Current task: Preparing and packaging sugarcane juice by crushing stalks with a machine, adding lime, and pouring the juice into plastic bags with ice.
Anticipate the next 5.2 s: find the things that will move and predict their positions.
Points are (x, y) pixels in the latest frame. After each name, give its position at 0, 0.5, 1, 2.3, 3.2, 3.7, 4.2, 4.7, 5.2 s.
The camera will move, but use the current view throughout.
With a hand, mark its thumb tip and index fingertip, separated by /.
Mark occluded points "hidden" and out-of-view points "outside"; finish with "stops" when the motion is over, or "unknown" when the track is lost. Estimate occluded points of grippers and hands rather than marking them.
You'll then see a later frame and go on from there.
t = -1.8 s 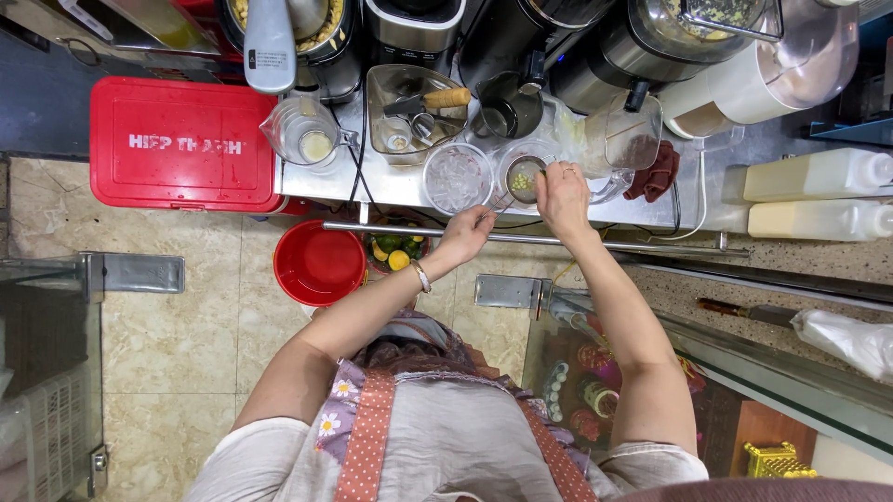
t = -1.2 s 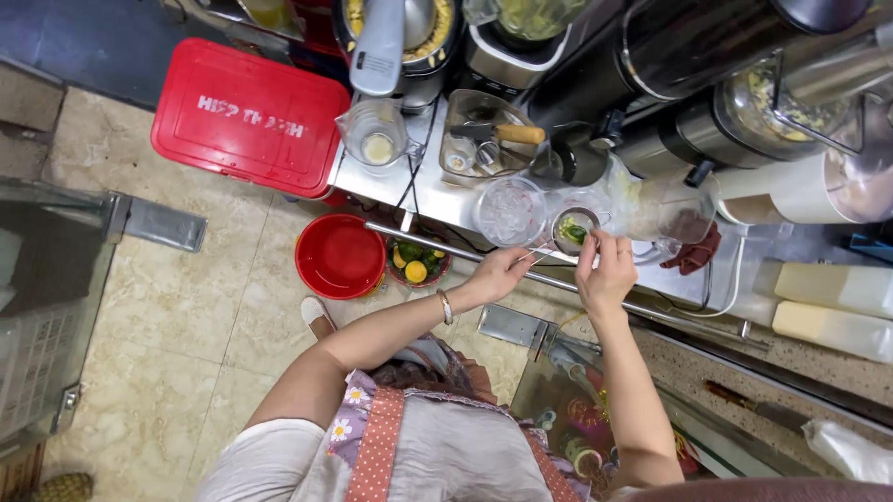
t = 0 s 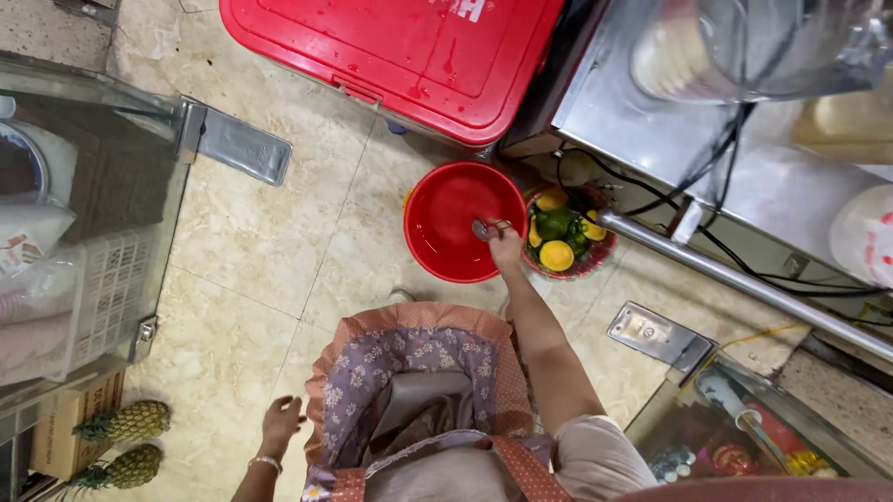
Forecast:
small metal strainer: (483, 229) (456, 210) (503, 184) (517, 179) (517, 179) hidden hidden hidden hidden
left hand: (302, 396)/(294, 396) (305, 388)/(315, 383) (316, 377)/(329, 371) (324, 365)/(329, 353) (315, 362)/(314, 359) (352, 281)/(336, 259) (636, 408)/(648, 385) outside (687, 323)/(695, 271)
right hand: (493, 226)/(491, 218) (472, 204)/(470, 203) (528, 174)/(525, 171) (558, 245)/(567, 232) (536, 236)/(541, 232) (616, 336)/(623, 330) outside outside (820, 335)/(815, 335)

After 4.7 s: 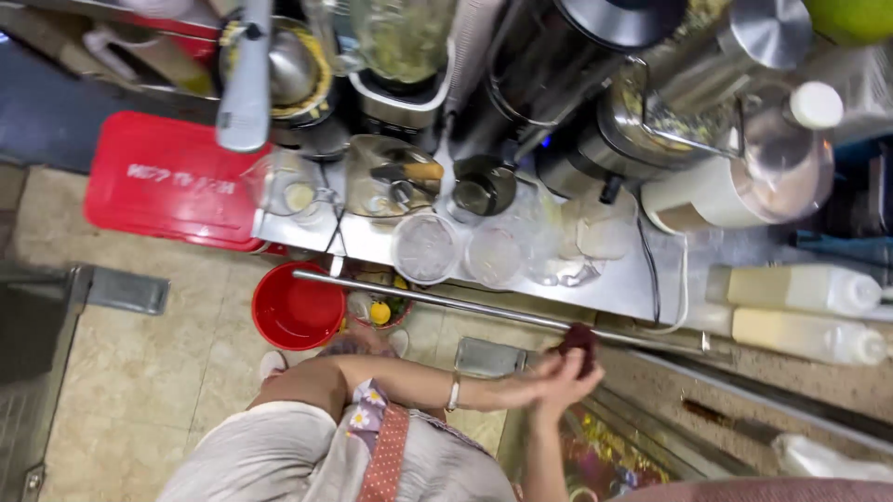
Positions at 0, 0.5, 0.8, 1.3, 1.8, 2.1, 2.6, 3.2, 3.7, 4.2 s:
dark red cloth: (578, 344) (630, 239) stops
left hand: (568, 380)/(570, 373) (368, 287)/(376, 264) (166, 202)/(174, 178) (16, 130)/(22, 99) (116, 18)/(122, 10) outside outside unknown
right hand: (577, 352)/(584, 357) (548, 302)/(553, 304) (387, 329)/(385, 327) (211, 244)/(222, 233) (164, 155)/(179, 153) (134, 71)/(157, 73) (123, 93)/(136, 96) outside outside outside

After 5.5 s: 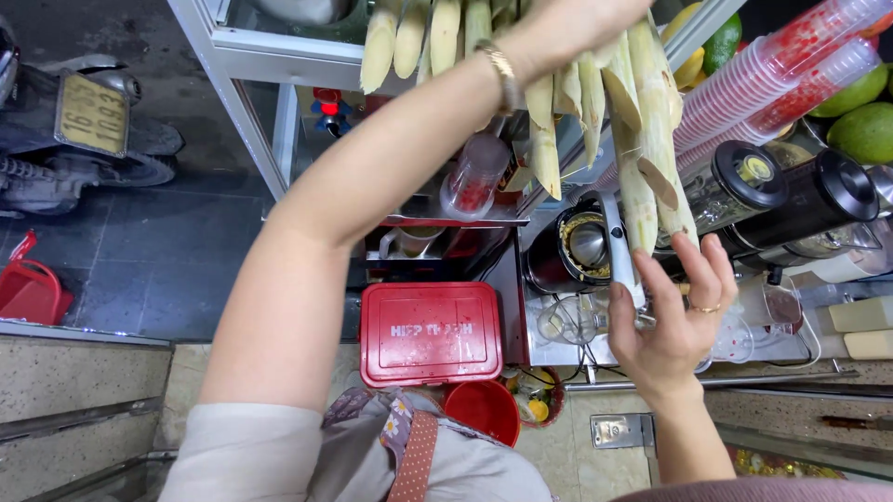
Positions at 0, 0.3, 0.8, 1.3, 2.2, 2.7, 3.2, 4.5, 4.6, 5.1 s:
peeled sugarcane stalk: hidden hidden hidden hidden hidden (507, 199) (462, 233) (441, 335) (446, 328) (459, 243)
left hand: outside/(643, 14) (585, 10)/(578, 14) unknown
right hand: (620, 286)/(639, 259) (665, 260)/(683, 230) (541, 293)/(537, 275) (538, 299)/(536, 280) (530, 315)/(526, 302) (512, 232)/(455, 225) (465, 369)/(469, 355) (478, 424)/(425, 399) (470, 415)/(426, 388) (468, 312)/(462, 305)

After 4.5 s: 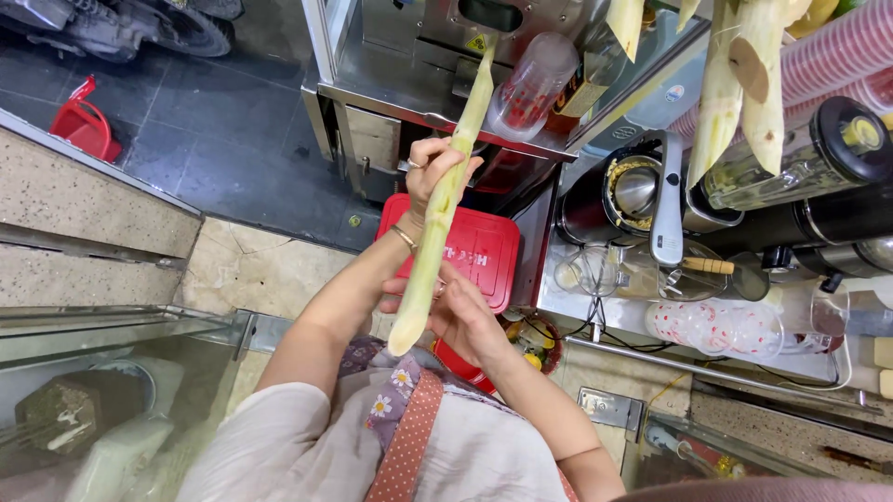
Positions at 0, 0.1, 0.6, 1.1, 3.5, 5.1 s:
peeled sugarcane stalk: (446, 195) (454, 192) (497, 114) (453, 66) (500, 50) (484, 52)
left hand: (480, 159)/(461, 152) (484, 152)/(465, 145) (452, 107)/(460, 79) outside outside unknown
right hand: (455, 282)/(410, 250) (450, 273)/(414, 243) (485, 194)/(481, 188) (427, 159)/(432, 147) (504, 89)/(495, 89) (504, 91)/(492, 97)

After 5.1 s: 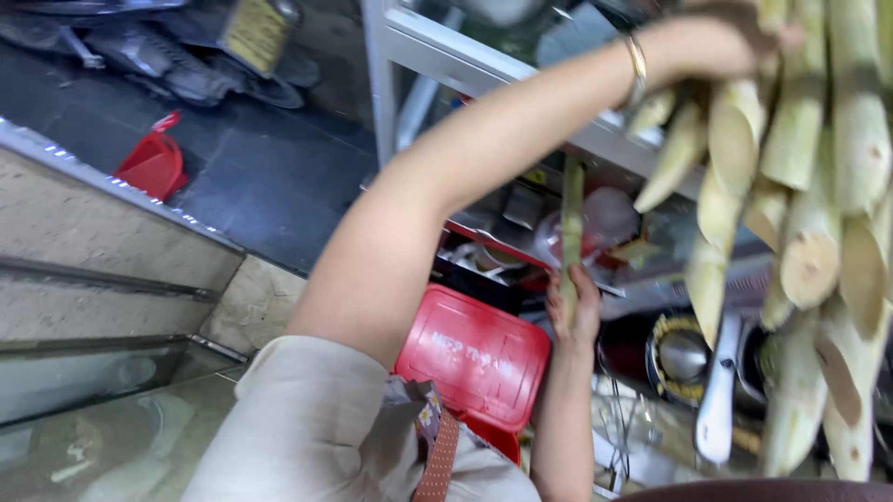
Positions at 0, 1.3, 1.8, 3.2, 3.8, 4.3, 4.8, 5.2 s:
peeled sugarcane stalk: (572, 237) (625, 196) stops
large translucent plastic pitcher: (487, 259) (519, 253) (509, 248) (495, 294) outside outside outside outside
right hand: (579, 268)/(567, 269) (481, 246)/(475, 242) (484, 242)/(476, 245) (485, 336)/(472, 335) outside outside outside outside

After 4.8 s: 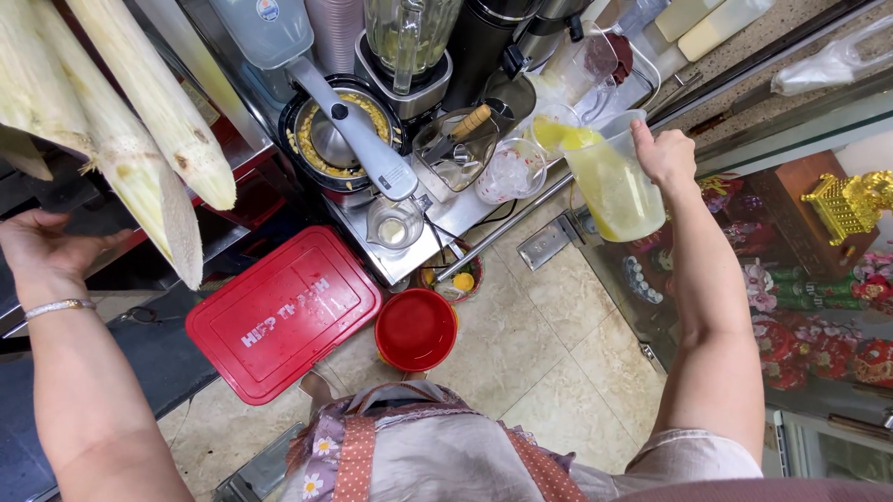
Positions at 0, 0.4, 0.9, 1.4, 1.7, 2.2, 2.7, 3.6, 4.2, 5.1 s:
large translucent plastic pitcher: (613, 179) (625, 175) (631, 168) (632, 156) (628, 156) (605, 167) (575, 189) (587, 173) (599, 162) (355, 323)
left hand: (56, 213)/(79, 209) (60, 211)/(80, 191) (57, 212)/(61, 201) (56, 214)/(66, 203) (61, 212)/(63, 208) (65, 213)/(66, 206) (58, 214)/(57, 207) (63, 225)/(72, 208) (62, 223)/(79, 206) (99, 221)/(94, 222)
right hand: (633, 119)/(654, 155) (641, 116)/(666, 147) (646, 110)/(673, 138) (646, 97)/(673, 128) (643, 99)/(671, 129) (647, 126)/(643, 168) (573, 151)/(603, 172) (560, 148)/(598, 166) (537, 160)/(579, 175) (392, 297)/(402, 322)

